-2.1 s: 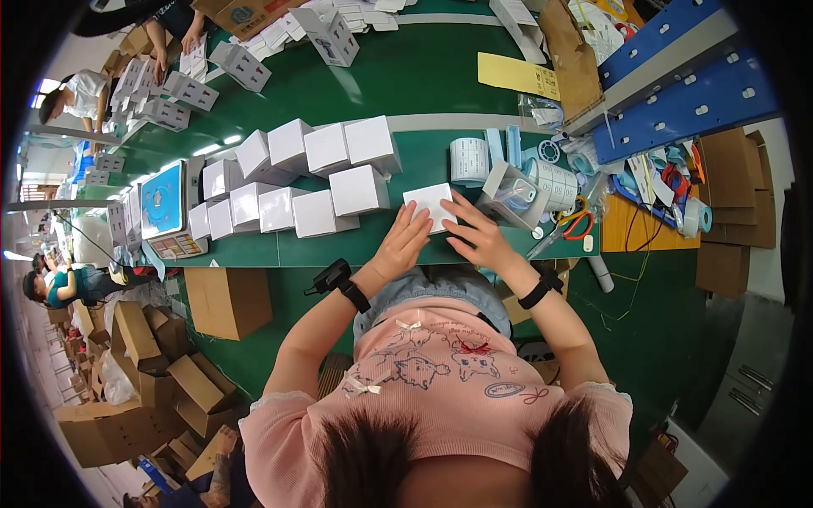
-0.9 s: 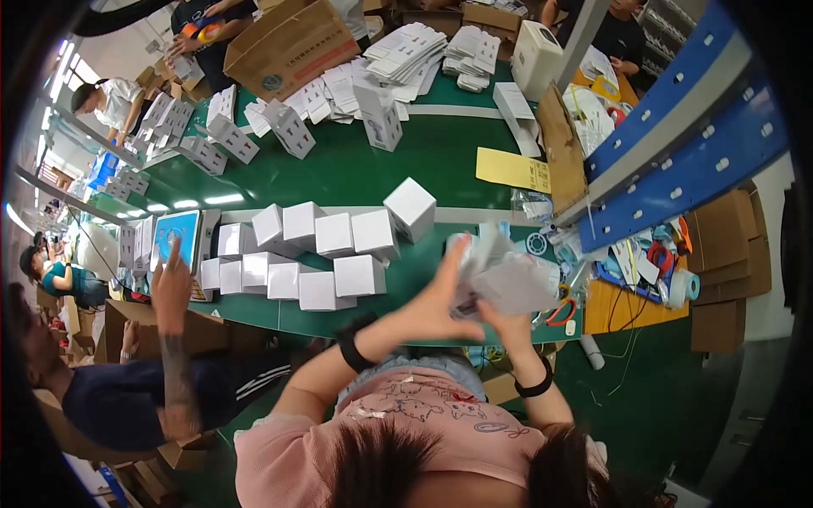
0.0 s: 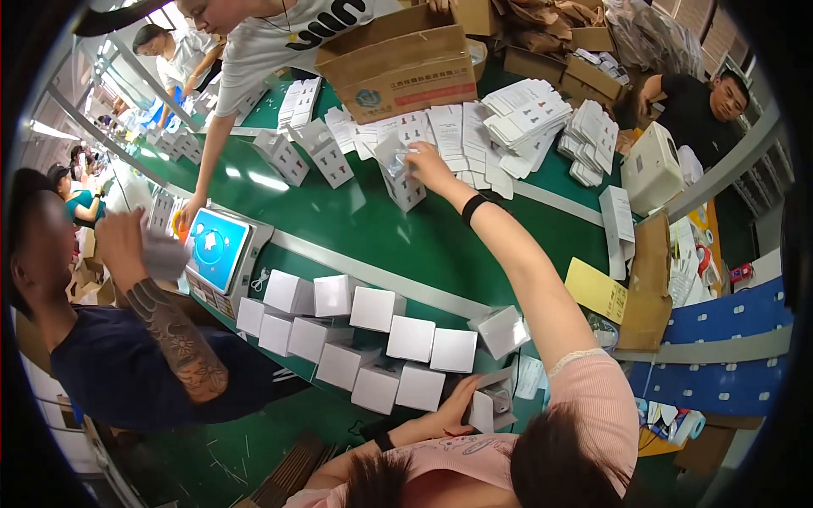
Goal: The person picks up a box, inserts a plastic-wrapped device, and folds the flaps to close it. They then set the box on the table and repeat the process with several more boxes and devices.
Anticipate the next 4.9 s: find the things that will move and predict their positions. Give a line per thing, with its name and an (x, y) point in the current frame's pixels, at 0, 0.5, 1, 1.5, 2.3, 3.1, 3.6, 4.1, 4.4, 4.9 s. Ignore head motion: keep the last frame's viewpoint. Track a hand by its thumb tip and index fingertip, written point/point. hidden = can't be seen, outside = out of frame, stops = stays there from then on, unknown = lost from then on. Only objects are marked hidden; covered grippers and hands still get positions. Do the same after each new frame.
white cardboard box with wrapped device: (490, 401) (487, 388) (489, 390) (475, 399) (478, 420) (476, 414) (474, 396) (460, 371) stops
white cardboard box with wrapped device: (401, 173) (616, 336) (559, 420) (542, 411) (542, 411) (542, 411) (542, 411) (542, 411) (539, 415) (524, 419)
left hand: (475, 424)/(484, 378) (469, 408)/(487, 390) (468, 395)/(479, 373) (461, 399)/(464, 370) (462, 446)/(472, 432) (460, 435)/(479, 425) (458, 426)/(476, 421) (517, 429)/(510, 395) (520, 428)/(525, 384) (513, 418)/(517, 386)
right hand: (411, 177)/(408, 160) (654, 302)/(662, 285) (553, 417)/(556, 414) (497, 439)/(502, 427) (490, 426)/(503, 402) (478, 440)/(481, 435) (458, 414)/(495, 383) (505, 441)/(510, 430) (549, 430)/(558, 414) (521, 427)/(539, 406)

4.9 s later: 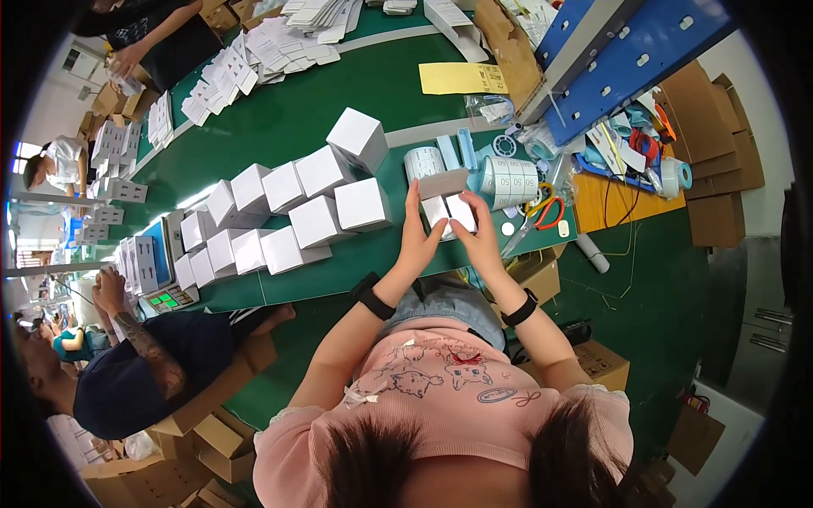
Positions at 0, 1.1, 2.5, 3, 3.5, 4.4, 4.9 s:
white cardboard box with wrapped device: (447, 210) (448, 210) (404, 171) (403, 181) (391, 188) stops
white cardboard box: (250, 188) (250, 188) (250, 188) (250, 188) (250, 188) (199, 221) (242, 191)
left hand: (442, 220)/(419, 184) (453, 238)/(454, 208) (373, 220)/(376, 190) (332, 256)/(295, 223) (206, 228)/(186, 225) (192, 197)/(177, 176) (247, 209)/(237, 171)
right hand: (454, 222)/(459, 192) (467, 229)/(462, 217) (409, 195)/(417, 135) (412, 202)/(415, 156) (415, 180)/(424, 126) (232, 219)/(208, 193) (302, 204)/(280, 174)

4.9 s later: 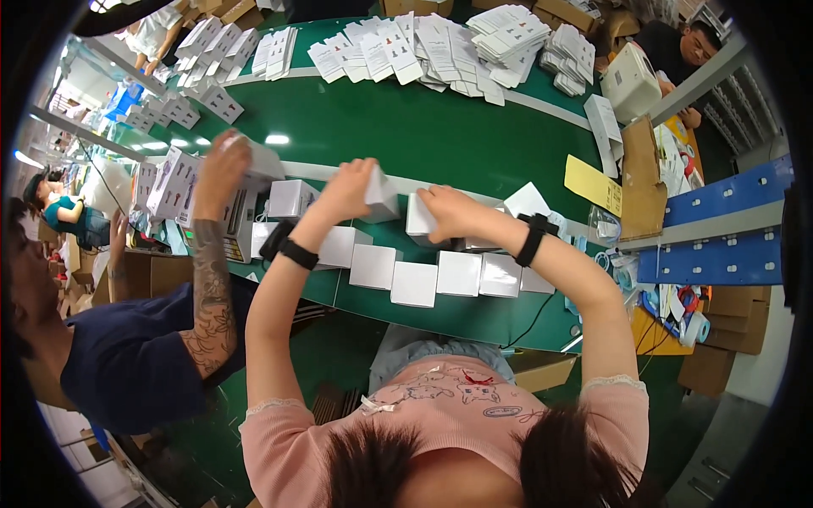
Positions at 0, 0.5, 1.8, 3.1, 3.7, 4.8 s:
white cardboard box: (527, 203) (527, 203) (407, 209) (439, 220) stops
white cardboard box: (379, 193) (320, 190) stops
white cardboard box: (424, 217) (384, 196) (358, 126) (553, 328) stops
left hand: (364, 209)/(373, 165) (367, 214)/(380, 172) (339, 141)/(360, 78) (535, 343)/(562, 321) (554, 315)/(558, 305) (525, 342)/(538, 317)
right hand: (433, 238)/(419, 194) (470, 214)/(437, 178) (416, 230)/(407, 182) (538, 348)/(566, 310) (548, 347)/(554, 336) (537, 348)/(545, 346)

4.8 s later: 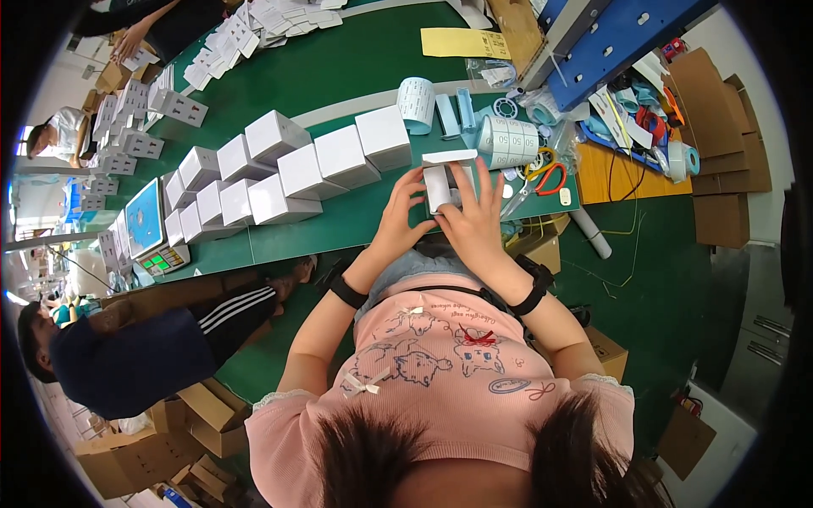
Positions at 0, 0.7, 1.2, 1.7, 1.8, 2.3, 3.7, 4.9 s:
white cardboard box: (447, 185) (450, 190) (451, 195) (449, 193) (451, 192) (453, 201) (451, 198) (449, 190)
left hand: (433, 221)/(426, 184) (436, 225)/(439, 207) (431, 221)/(430, 217) (430, 187)/(431, 174) (438, 182)/(447, 164) (444, 218)/(458, 197) (439, 219)/(448, 199) (441, 185)/(442, 166)
right hand: (441, 219)/(448, 213) (442, 223)/(444, 221) (462, 221)/(465, 187) (456, 207)/(472, 180) (457, 207)/(474, 178) (467, 230)/(463, 193) (461, 219)/(459, 204) (455, 210)/(455, 188)

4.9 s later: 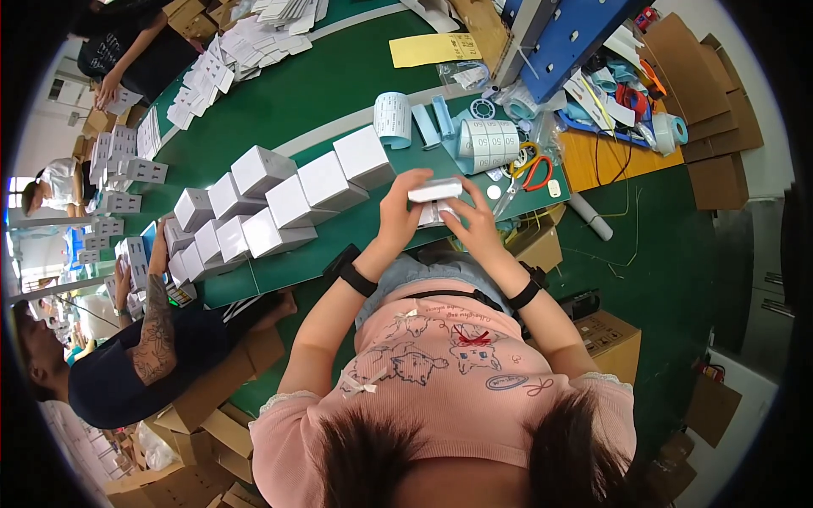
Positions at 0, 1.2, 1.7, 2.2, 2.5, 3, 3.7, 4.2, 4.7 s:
white cardboard box with wrapped device: (363, 156) (363, 156) (363, 156) (363, 156) (363, 156) (363, 156) (363, 156) (363, 156) (382, 154)
white cardboard box: (436, 202) (435, 206) (433, 207) (433, 208) (429, 205) (413, 211) (338, 247) (309, 255) (150, 269)
right hand: (444, 220)/(442, 199) (451, 227)/(444, 213) (452, 233)/(446, 219) (455, 230)/(452, 222) (447, 229)/(448, 209) (426, 231)/(440, 177) (366, 261)/(370, 212) (386, 238)/(369, 207) (409, 142)/(399, 138)

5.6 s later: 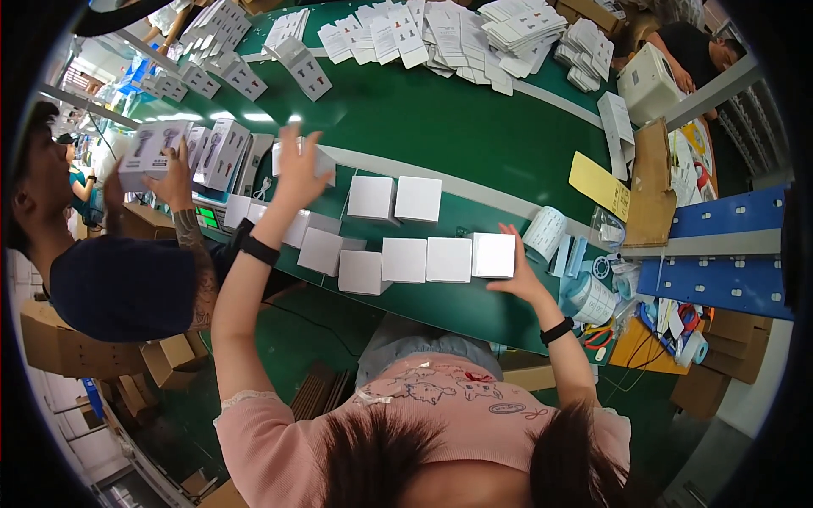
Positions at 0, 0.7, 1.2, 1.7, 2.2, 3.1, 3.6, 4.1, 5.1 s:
white cardboard box: (418, 199) (404, 189) (403, 186) (403, 190) (387, 192) stops
white cardboard box with wrapped device: (493, 255) (490, 254) (491, 255) (490, 252) (488, 252) (515, 239) stops
white cardboard box: (372, 199) (372, 199) (362, 161) (367, 147) stops
white cardboard box: (404, 259) (404, 259) (404, 259) (404, 259) (407, 260) (432, 215) stops
white cardboard box with wrapped device: (304, 69) (304, 69) (304, 69) (304, 69) (304, 69) (304, 69) (397, 66) (582, 146) (554, 341)
left hand: (335, 178)/(326, 134) (379, 210)/(421, 169) (344, 184)/(383, 153) (384, 202)/(419, 160) (417, 277)/(452, 230) (447, 242)/(484, 206) (412, 83)/(400, 74) (491, 136)/(483, 136) (518, 323)/(518, 287)
right hand: (486, 279)/(506, 226) (477, 280)/(501, 227) (479, 279)/(502, 226) (478, 279)/(503, 224) (476, 278)/(499, 226) (509, 268)/(530, 219) (553, 206)/(560, 167) (564, 247)/(595, 186) (533, 343)/(547, 323)

